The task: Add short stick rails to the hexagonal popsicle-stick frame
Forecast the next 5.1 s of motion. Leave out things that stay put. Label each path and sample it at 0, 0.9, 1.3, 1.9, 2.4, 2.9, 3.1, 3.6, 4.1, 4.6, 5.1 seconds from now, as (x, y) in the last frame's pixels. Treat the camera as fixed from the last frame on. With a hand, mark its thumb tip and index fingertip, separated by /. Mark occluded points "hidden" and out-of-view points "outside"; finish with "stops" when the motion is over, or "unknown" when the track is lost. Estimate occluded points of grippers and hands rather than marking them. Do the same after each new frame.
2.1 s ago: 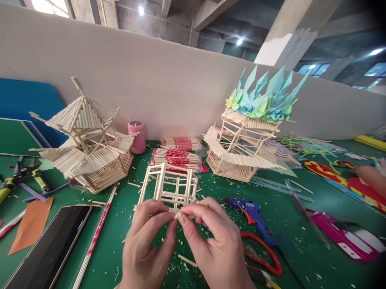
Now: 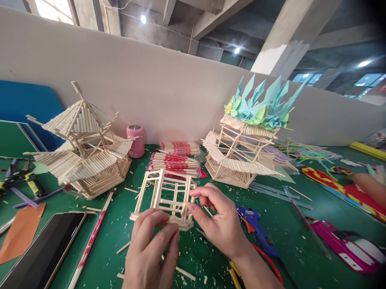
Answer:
left hand: (168, 229)/(178, 229) (168, 230)/(179, 230) (167, 231)/(178, 229) (167, 231)/(178, 231) (167, 231)/(178, 230) (163, 232)/(179, 230) (159, 230)/(173, 229) (157, 227)/(167, 229) (161, 227)/(168, 228) (160, 228)/(166, 230) (158, 226)/(165, 231)
right hand: (194, 202)/(192, 199) (187, 208)/(187, 201) (187, 207)/(187, 200) (188, 205)/(187, 198) (188, 206)/(187, 199) (217, 239)/(214, 235) (195, 266)/(190, 261) (199, 255)/(192, 250) (188, 282)/(181, 278) outside outside

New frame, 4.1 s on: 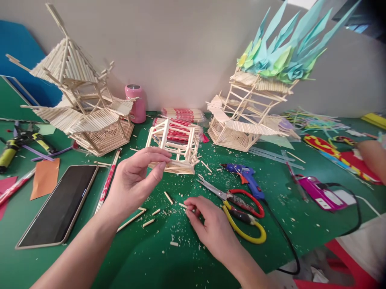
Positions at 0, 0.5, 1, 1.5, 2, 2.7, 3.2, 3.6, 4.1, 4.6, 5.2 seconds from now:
short wooden stick: (148, 223) (145, 225) (164, 259) (210, 199) (201, 144) (167, 130) (161, 135) (158, 133) (158, 133) (165, 129) (161, 134)
left hand: (167, 163)/(173, 164) (166, 164)/(172, 165) (164, 164)/(171, 165) (165, 163)/(172, 164) (163, 158)/(171, 159) (162, 160)/(168, 156) (164, 154)/(166, 152) (167, 149)/(162, 142) (167, 151)/(162, 138) stops
right hand: (190, 209)/(184, 207) (151, 225)/(152, 227) (160, 261)/(161, 260) (214, 202)/(206, 198) (205, 152)/(199, 153) (175, 141)/(168, 143) (171, 142)/(164, 145) (171, 142)/(164, 147) (174, 143)/(166, 151) (179, 139)/(171, 139) (172, 144)/(167, 147)

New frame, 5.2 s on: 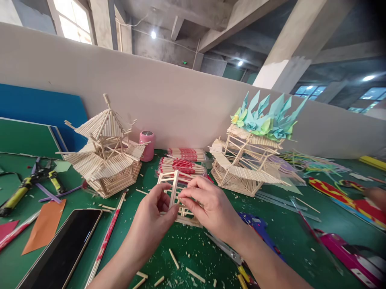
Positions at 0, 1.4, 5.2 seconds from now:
short wooden stick: (178, 197) (171, 194) (169, 196)
left hand: (179, 203)/(175, 189) (175, 198)/(176, 201) (174, 199)/(174, 204)
right hand: (183, 197)/(178, 199) (251, 221)/(253, 221) unknown

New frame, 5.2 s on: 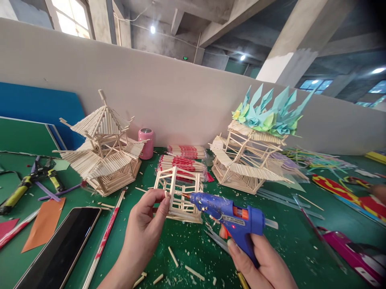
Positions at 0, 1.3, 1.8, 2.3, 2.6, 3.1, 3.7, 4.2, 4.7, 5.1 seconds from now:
short wooden stick: (166, 194) (166, 194) (166, 194) (165, 194) (166, 192) (168, 194) (166, 189) (183, 185) (180, 194) (178, 195)
left hand: (171, 198)/(172, 203) (170, 199)/(171, 204) (171, 199)/(171, 205) (170, 199)/(171, 204) (171, 199)/(172, 204) (172, 200)/(173, 205) (171, 201)/(177, 202) (172, 200)/(167, 190) stops

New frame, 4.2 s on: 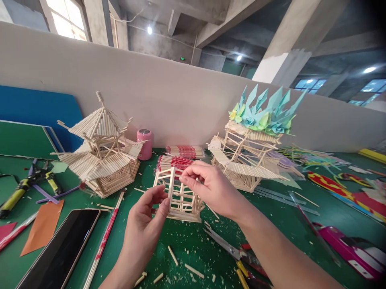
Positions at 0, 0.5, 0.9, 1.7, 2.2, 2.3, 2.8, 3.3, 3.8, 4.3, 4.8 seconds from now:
short wooden stick: (182, 185) (179, 193) (177, 194) (177, 195) (177, 192) (177, 192) (183, 191) (177, 196) (177, 195) hidden hidden
right hand: (183, 177)/(183, 184) (183, 186)/(181, 193) (181, 187)/(179, 194) (179, 187)/(177, 193) (179, 190)/(175, 188) (179, 190)/(175, 188) (187, 189)/(182, 187) (179, 197)/(176, 190) (178, 196)/(175, 190) (189, 200)/(185, 185) (185, 202)/(183, 193)

